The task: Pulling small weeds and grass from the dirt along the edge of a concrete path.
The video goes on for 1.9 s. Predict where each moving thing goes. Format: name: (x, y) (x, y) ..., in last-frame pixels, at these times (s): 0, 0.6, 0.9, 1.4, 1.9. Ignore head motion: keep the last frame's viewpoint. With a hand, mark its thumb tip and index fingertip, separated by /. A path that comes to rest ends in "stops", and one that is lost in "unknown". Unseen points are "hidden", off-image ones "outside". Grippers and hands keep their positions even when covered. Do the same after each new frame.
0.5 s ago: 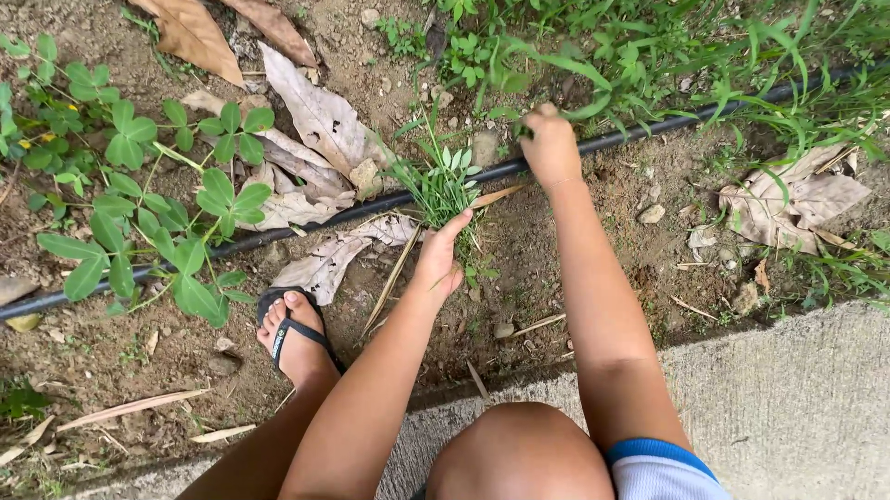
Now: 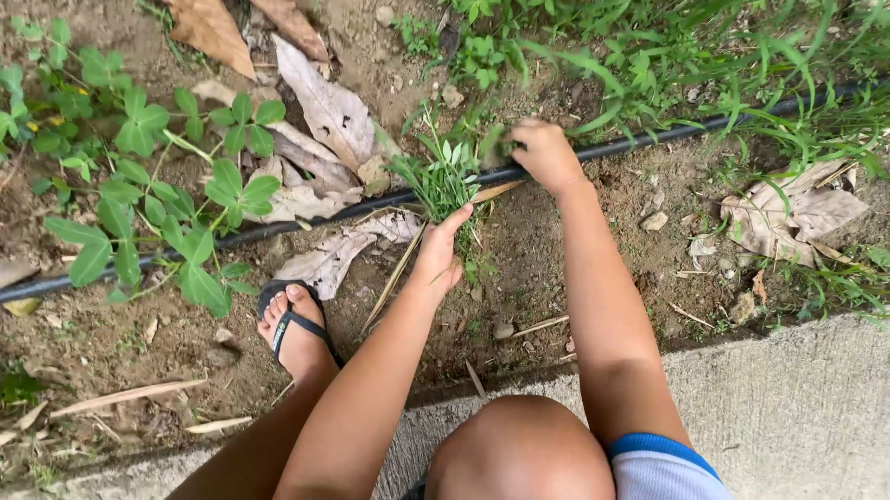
small green weed tuft: (501, 144) (528, 57) (540, 58) (528, 76) (568, 77)
right hand: (510, 158)/(505, 142) (507, 66)/(524, 43) (563, 46)/(549, 40) (508, 91)/(517, 65) (538, 85)/(537, 79)

